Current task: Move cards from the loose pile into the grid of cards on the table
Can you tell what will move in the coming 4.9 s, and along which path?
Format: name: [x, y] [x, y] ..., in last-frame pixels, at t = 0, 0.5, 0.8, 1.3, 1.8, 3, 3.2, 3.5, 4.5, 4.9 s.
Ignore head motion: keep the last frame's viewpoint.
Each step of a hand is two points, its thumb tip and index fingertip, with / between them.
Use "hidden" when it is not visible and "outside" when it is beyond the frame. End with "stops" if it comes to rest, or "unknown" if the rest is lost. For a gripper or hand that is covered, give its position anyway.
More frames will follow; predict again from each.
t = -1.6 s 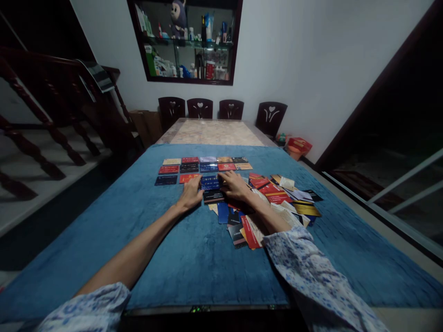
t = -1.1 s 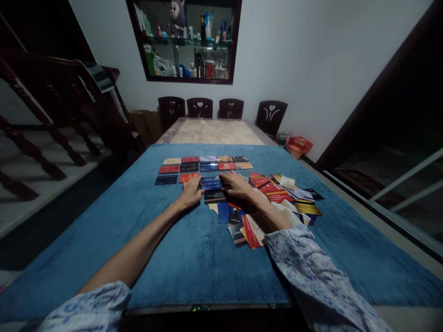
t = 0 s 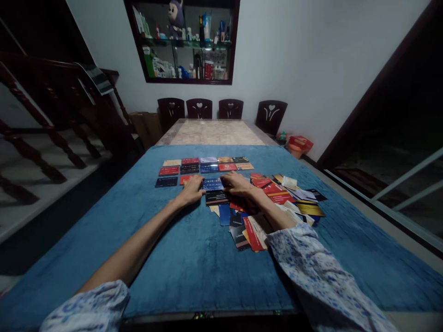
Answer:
blue card: [213, 184] [211, 179] [209, 177] [209, 171] stops
left hand: [203, 191]/[206, 181] [202, 186]/[205, 177] [201, 183]/[204, 176] [200, 177]/[203, 169] [201, 174]/[203, 168] [202, 173]/[203, 168] [202, 173]/[203, 168] [203, 171]/[204, 167] [205, 186]/[208, 187] [207, 196]/[209, 195]
right hand: [224, 190]/[219, 180] [222, 185]/[218, 176] [221, 182]/[217, 174] [220, 176]/[216, 169] [218, 174]/[216, 168] [218, 172]/[216, 167] [218, 172]/[216, 167] [219, 169]/[215, 165] [221, 181]/[220, 183] [225, 191]/[224, 191]

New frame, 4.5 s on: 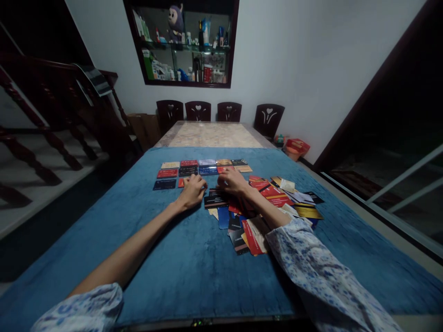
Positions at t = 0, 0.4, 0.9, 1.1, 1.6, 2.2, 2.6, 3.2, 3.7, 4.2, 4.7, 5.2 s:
black card with stripe: [215, 201] [215, 201] [214, 202] [214, 202] [215, 202] [215, 198] [215, 194] stops
left hand: [204, 189]/[207, 190] [206, 199]/[208, 198] [208, 210]/[211, 202] [208, 209]/[210, 202] [208, 206]/[210, 204] [202, 197]/[208, 195] [202, 196]/[207, 192] [202, 198]/[206, 187] stops
right hand: [220, 184]/[219, 185] [224, 194]/[222, 194] [225, 209]/[221, 201] [225, 209]/[221, 201] [225, 206]/[220, 201] [226, 193]/[220, 190] [227, 191]/[221, 186] [227, 194]/[222, 185] [226, 196]/[220, 182] stops

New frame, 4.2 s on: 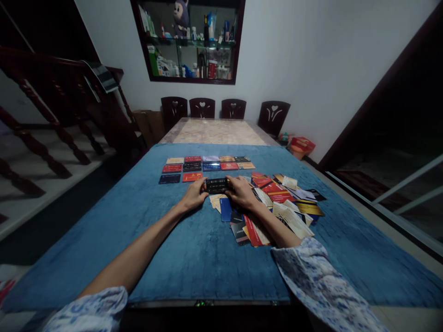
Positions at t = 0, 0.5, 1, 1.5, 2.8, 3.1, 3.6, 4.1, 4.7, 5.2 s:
black card with stripe: [217, 185] [217, 185] [217, 187] [216, 187] [204, 177] [200, 174] [195, 168] [192, 165] stops
left hand: [206, 194]/[209, 179] [206, 194]/[209, 180] [206, 194]/[210, 182] [206, 194]/[210, 185] [194, 183]/[198, 174] [190, 181]/[193, 171] [187, 176]/[190, 168] [184, 171]/[187, 164] stops
right hand: [227, 191]/[223, 178] [227, 192]/[223, 178] [227, 193]/[224, 180] [227, 194]/[224, 182] [214, 183]/[212, 173] [209, 180]/[208, 173] [206, 175]/[204, 169] [202, 170]/[202, 165] stops

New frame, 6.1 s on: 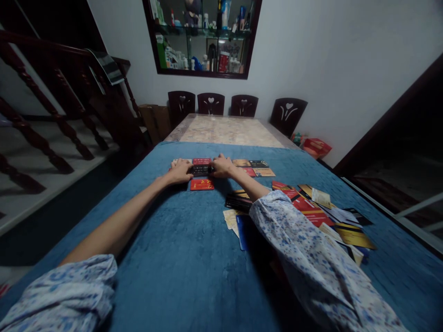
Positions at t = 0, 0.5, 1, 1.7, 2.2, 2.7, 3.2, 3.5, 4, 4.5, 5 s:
left hand: [190, 176]/[195, 170] [193, 173]/[197, 168] [201, 182]/[205, 178] [223, 199]/[228, 194] [227, 203]/[233, 197] [228, 204]/[233, 198] [230, 205]/[233, 200] [228, 201]/[233, 199] [224, 198]/[232, 198] [228, 198]/[233, 196] [225, 198]/[230, 192]
right hand: [212, 175]/[210, 169] [216, 175]/[212, 172] [227, 180]/[223, 180] [244, 197]/[241, 194] [245, 208]/[244, 201] [245, 211]/[243, 201] [243, 208]/[244, 205] [243, 206]/[244, 204] [242, 210]/[244, 201] [242, 207]/[239, 202] [247, 199]/[242, 197]

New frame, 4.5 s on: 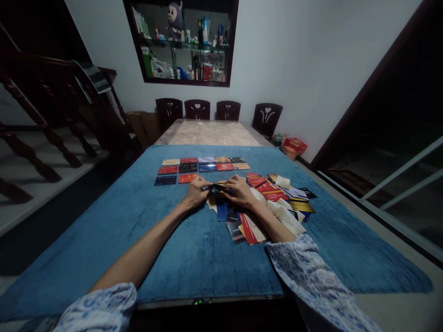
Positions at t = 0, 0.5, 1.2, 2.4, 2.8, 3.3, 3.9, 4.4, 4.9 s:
black card with white text: [217, 188] [215, 187] [217, 188] [216, 186] [216, 185] [216, 186] [214, 186] [208, 184] [198, 178]
left hand: [211, 188]/[215, 186] [208, 188]/[212, 183] [205, 188]/[209, 183] [204, 190]/[210, 180] [206, 192]/[209, 178] [207, 192]/[209, 180] [205, 193]/[208, 182] [199, 191]/[203, 181] [189, 184]/[192, 175]
right hand: [222, 193]/[220, 191] [225, 187]/[222, 187] [224, 184]/[221, 185] [225, 189]/[219, 178] [222, 192]/[221, 177] [223, 193]/[221, 179] [221, 193]/[221, 183] [218, 191]/[216, 183] [207, 183]/[207, 178]

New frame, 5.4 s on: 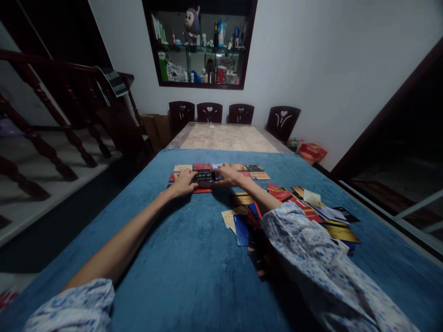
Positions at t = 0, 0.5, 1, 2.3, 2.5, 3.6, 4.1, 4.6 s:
left hand: [195, 184]/[198, 175] [193, 180]/[196, 172] [193, 179]/[196, 173] [192, 179]/[197, 175] [193, 178]/[197, 175] [212, 187]/[215, 189] [226, 195]/[230, 196] [234, 203]/[237, 198]
right hand: [214, 184]/[213, 177] [211, 179]/[211, 175] [211, 179]/[210, 175] [211, 179]/[208, 175] [211, 179]/[209, 175] [232, 185]/[229, 186] [244, 193]/[241, 194] [245, 197]/[241, 197]

